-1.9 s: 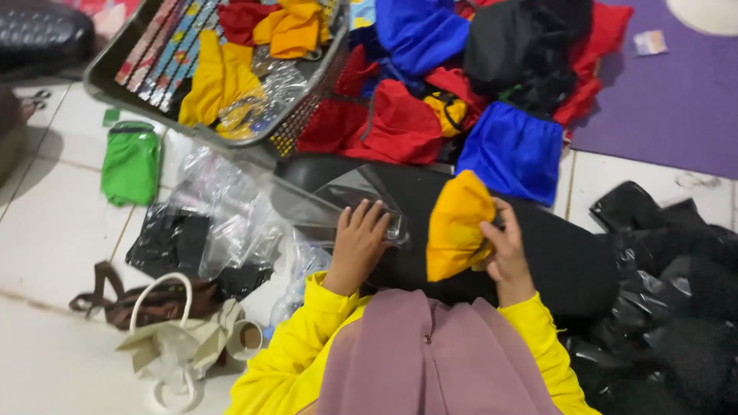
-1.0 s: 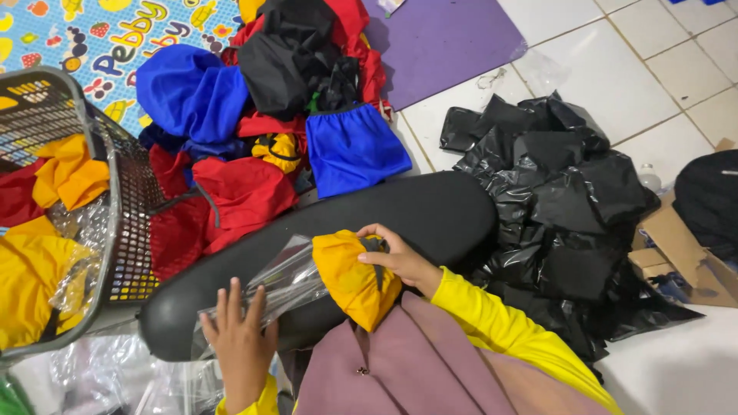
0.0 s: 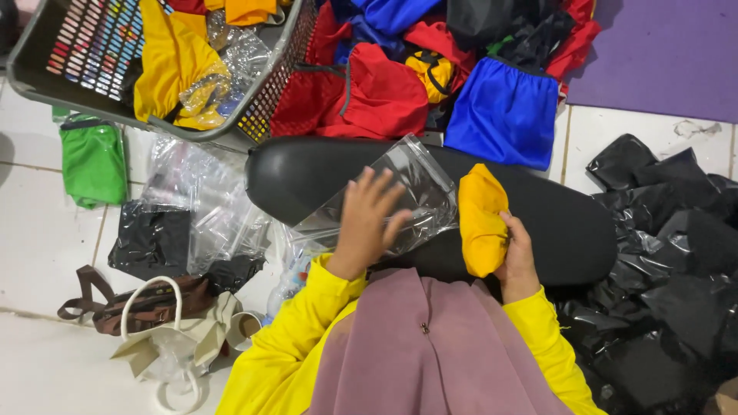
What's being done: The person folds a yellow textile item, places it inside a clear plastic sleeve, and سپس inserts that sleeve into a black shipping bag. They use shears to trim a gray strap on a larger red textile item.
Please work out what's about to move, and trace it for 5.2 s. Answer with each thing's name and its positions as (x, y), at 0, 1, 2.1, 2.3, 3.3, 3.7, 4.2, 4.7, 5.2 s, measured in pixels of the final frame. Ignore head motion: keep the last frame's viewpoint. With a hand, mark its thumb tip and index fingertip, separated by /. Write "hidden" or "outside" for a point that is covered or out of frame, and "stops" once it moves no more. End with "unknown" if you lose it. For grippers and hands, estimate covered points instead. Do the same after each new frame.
yellow fabric cover with gray strap: (483, 219) (475, 223) (452, 247) (435, 250) (424, 203) (421, 196) (422, 199) (394, 196) (393, 198)
clear plastic sleeve: (386, 202) (371, 152) (368, 184) (369, 176) (357, 182) (368, 178) (367, 176) (364, 181) (360, 183)
left hand: (409, 216)/(403, 188) (400, 203)/(410, 198) (421, 221)/(426, 212) (424, 229)/(430, 203) (397, 241)/(398, 240) (395, 242)/(381, 239) (395, 232)/(393, 232) (394, 256)/(381, 250) (383, 247)/(385, 243)
right hand: (499, 214)/(491, 200) (494, 216)/(486, 202) (460, 226)/(467, 204) (433, 232)/(458, 204) (428, 234)/(409, 225) (422, 221)/(429, 218) (435, 249)/(424, 227) (407, 229)/(387, 217) (411, 235)/(392, 223)

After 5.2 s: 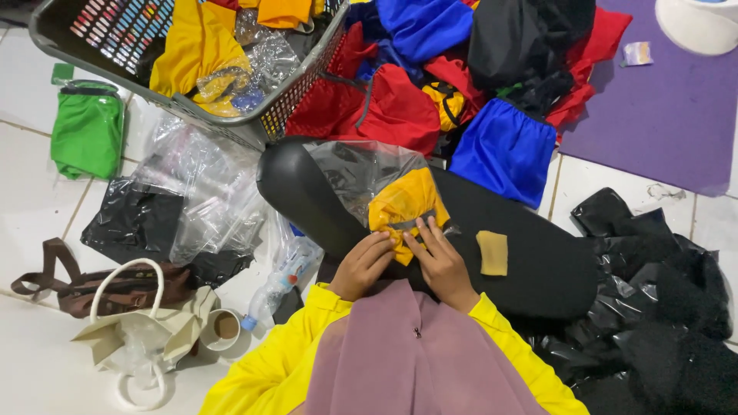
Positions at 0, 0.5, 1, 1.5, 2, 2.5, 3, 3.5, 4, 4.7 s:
yellow fabric cover with gray strap: (407, 210) (395, 196) (394, 213) (398, 200) (402, 190) (396, 167) (397, 180) (397, 186) (408, 202) (401, 226)
clear plastic sleeve: (378, 190) (381, 187) (383, 199) (393, 197) (404, 205) (398, 195) (400, 205) (400, 217) (416, 228) (405, 243)
left hand: (393, 255)/(395, 251) (395, 266)/(393, 255) (391, 277)/(393, 276) (387, 262)/(392, 253) (392, 279)/(402, 271) (389, 279)/(401, 272) (386, 285)/(398, 272) (408, 291)/(400, 264) (385, 245)/(384, 237) (377, 259)/(381, 247)
right hand: (419, 247)/(403, 233) (414, 231)/(396, 217) (406, 251)/(391, 233) (402, 251)/(409, 213) (402, 249)/(383, 230) (371, 224)/(373, 188) (405, 276)/(384, 254) (438, 246)/(426, 228) (479, 255)/(482, 258) (452, 263)/(442, 266)

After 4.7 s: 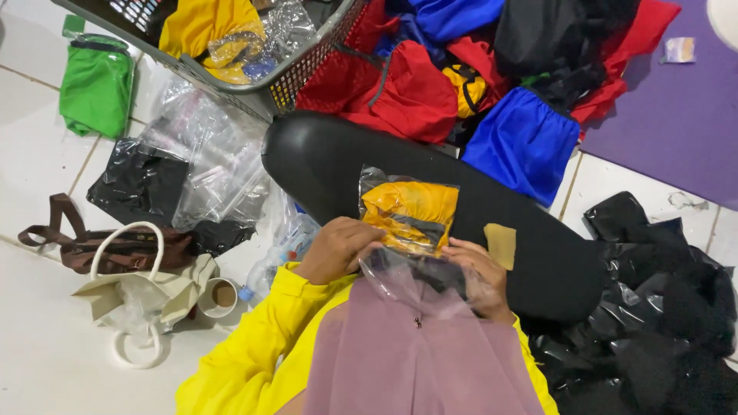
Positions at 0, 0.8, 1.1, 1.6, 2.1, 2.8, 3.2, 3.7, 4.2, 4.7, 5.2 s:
yellow fabric cover with gray strap: (409, 214) (404, 205) (411, 211) (405, 198) (413, 205) (439, 200) (417, 210) (416, 205) (417, 201) (422, 193) (413, 199)
clear plastic sleeve: (412, 233) (418, 195) (411, 194) (403, 177) (408, 187) (437, 202) (417, 216) (414, 207) (416, 202) (421, 193) (409, 199)
left hand: (381, 246)/(387, 234) (436, 245)/(443, 239) (427, 231)/(433, 196) (414, 226)/(422, 192) (400, 206)/(393, 172) (423, 199)/(422, 146) (392, 251)/(391, 236) (390, 207)/(384, 193) (391, 195)/(402, 175) (415, 198)/(410, 164) (290, 198)/(275, 182)
right hand: (459, 258)/(447, 259) (446, 206)/(447, 223) (469, 208)/(479, 199) (404, 217)/(411, 179) (427, 210)/(460, 178) (459, 210)/(471, 203) (443, 264)/(444, 267) (405, 275)/(401, 266) (393, 243)/(392, 210) (396, 231)/(395, 203) (397, 233)/(400, 199)

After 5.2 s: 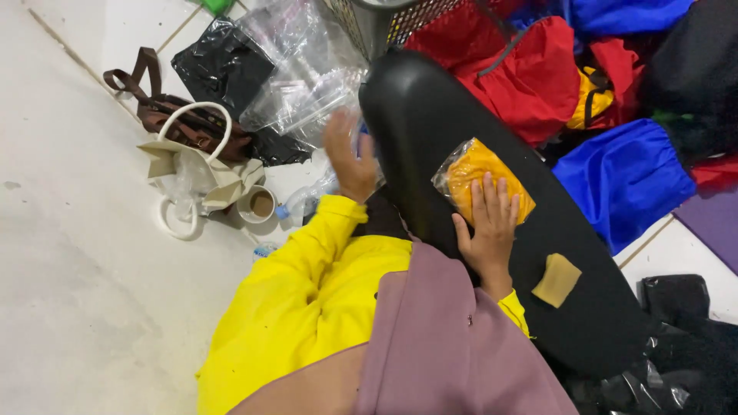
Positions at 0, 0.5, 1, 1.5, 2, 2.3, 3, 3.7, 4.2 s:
yellow fabric cover with gray strap: (487, 187) (490, 183) (482, 177) (476, 192) (541, 194) (574, 195) (679, 256) (556, 183) (573, 178)
clear plastic sleeve: (482, 186) (485, 182) (480, 175) (464, 200) (515, 183) (558, 182) (642, 243) (558, 180) (574, 176)
black plastic shipping bag: (221, 67) (223, 62) (223, 66) (243, 52) (581, 66) (646, 258) (513, 229) (500, 225) (500, 225)
left hand: (364, 135)/(358, 113) (246, 78)/(232, 59) (236, 49)/(225, 51) outside/(221, 3) (540, 129)/(664, 83) (603, 298)/(660, 328) (545, 191)/(557, 185) (549, 171)/(567, 121) (551, 188)/(578, 124)
right hand: (453, 214)/(473, 182) (452, 213)/(474, 181) (441, 204)/(465, 168) (461, 190)/(511, 146) (543, 182)/(550, 163) (595, 181)/(574, 171) (701, 226)/(677, 218) (553, 169)/(571, 174) (559, 164)/(585, 165)

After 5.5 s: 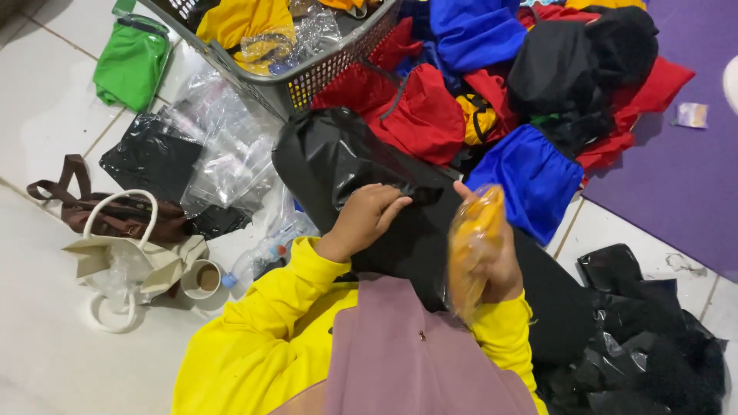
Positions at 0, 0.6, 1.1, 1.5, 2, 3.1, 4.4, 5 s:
yellow fabric cover with gray strap: (476, 248) (480, 293) (458, 278) (511, 291) (477, 279) (430, 273) hidden hidden
clear plastic sleeve: (475, 250) (478, 298) (460, 274) (511, 288) (474, 278) (430, 273) hidden hidden
black plastic shipping bag: (363, 179) (388, 237) (381, 219) (390, 220) (385, 215) (387, 205) (421, 250) (497, 221)
left hand: (410, 202)/(401, 210) (360, 213)/(356, 191) (438, 237)/(450, 201) (423, 238)/(429, 209) (430, 241)/(448, 219) (436, 267)/(449, 225) (389, 243)/(407, 248) (427, 188)/(448, 196)
right hand: (468, 276)/(466, 201) (478, 332)/(456, 263) (468, 267)/(442, 265) (515, 285)/(518, 275) (466, 275)/(509, 254) (438, 280)/(447, 256) (520, 276)/(509, 253) (510, 253)/(520, 249)

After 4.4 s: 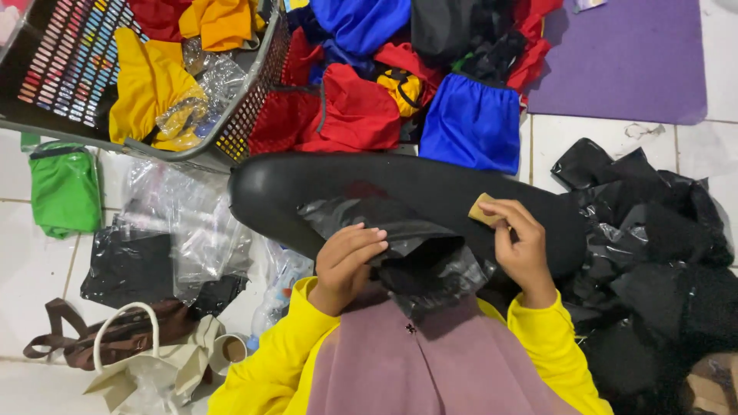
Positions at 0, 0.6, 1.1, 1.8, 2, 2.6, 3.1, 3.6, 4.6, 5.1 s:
black plastic shipping bag: (398, 246) (450, 190) (410, 231) (409, 233) (411, 229) (407, 223) (417, 209) (410, 207) (413, 219) (409, 224)
left hand: (369, 251)/(387, 247) (377, 189)/(398, 187) (367, 267)/(384, 252) (379, 255)/(382, 260) (381, 240)/(382, 239) (447, 254)/(436, 209) (433, 237)/(434, 198) (430, 240)/(428, 204) (382, 204)/(391, 186) (410, 264)/(371, 182)
right hand: (500, 220)/(480, 205) (476, 210)/(483, 202) (449, 272)/(431, 261) (441, 259)/(438, 259) (441, 230)/(449, 252) (437, 222)/(443, 245) (442, 225)/(464, 203) (396, 243)/(397, 202) (399, 266)/(407, 202) (423, 242)/(434, 224)

